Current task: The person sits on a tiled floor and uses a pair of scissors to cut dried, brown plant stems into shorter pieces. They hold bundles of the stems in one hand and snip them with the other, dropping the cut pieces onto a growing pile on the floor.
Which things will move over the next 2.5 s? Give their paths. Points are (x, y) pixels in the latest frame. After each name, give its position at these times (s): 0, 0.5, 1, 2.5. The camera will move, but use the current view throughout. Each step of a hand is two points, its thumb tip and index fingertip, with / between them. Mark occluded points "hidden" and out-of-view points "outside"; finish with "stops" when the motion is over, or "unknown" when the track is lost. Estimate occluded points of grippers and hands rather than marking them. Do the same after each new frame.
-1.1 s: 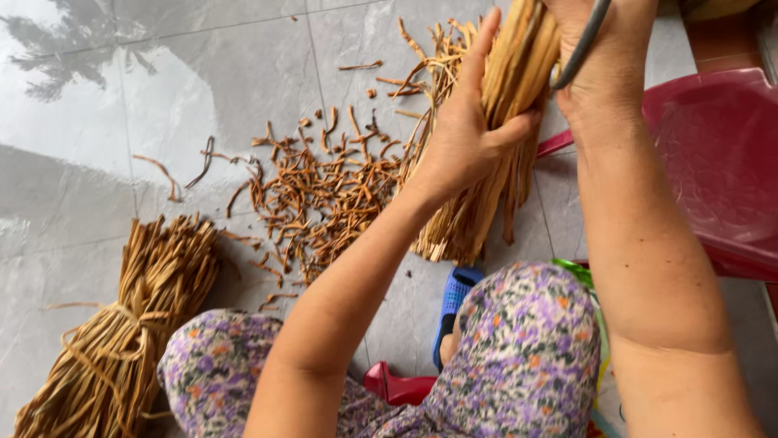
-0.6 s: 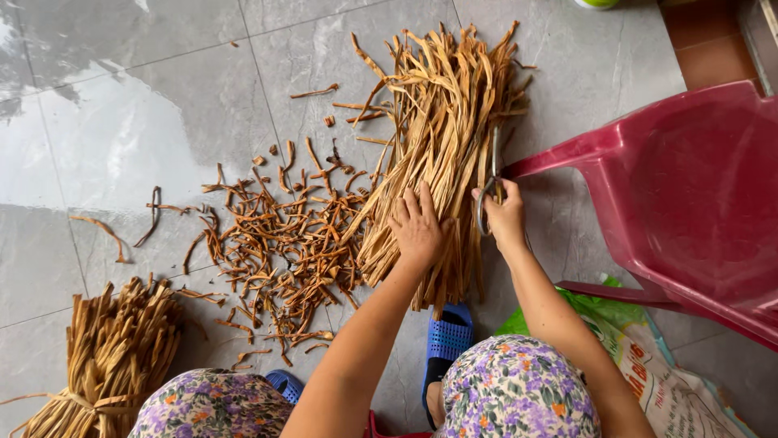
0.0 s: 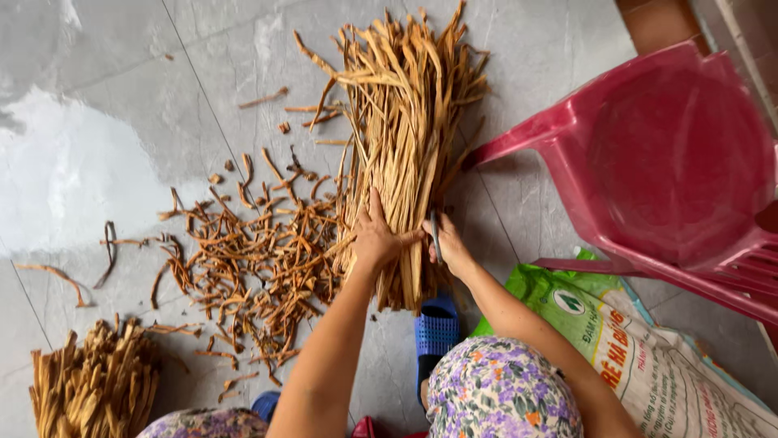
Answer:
metal scissors with dark handles: (435, 231) (579, 202) (637, 220) hidden
tied bundle of brown dried stems: (92, 395) (92, 395) (92, 395) outside
left hand: (425, 235)/(367, 186) (394, 214)/(354, 176) (57, 284)/(17, 257) outside/(146, 432)
right hand: (422, 220)/(424, 212) (557, 225)/(593, 196) (606, 226)/(645, 200) (291, 289)/(242, 239)

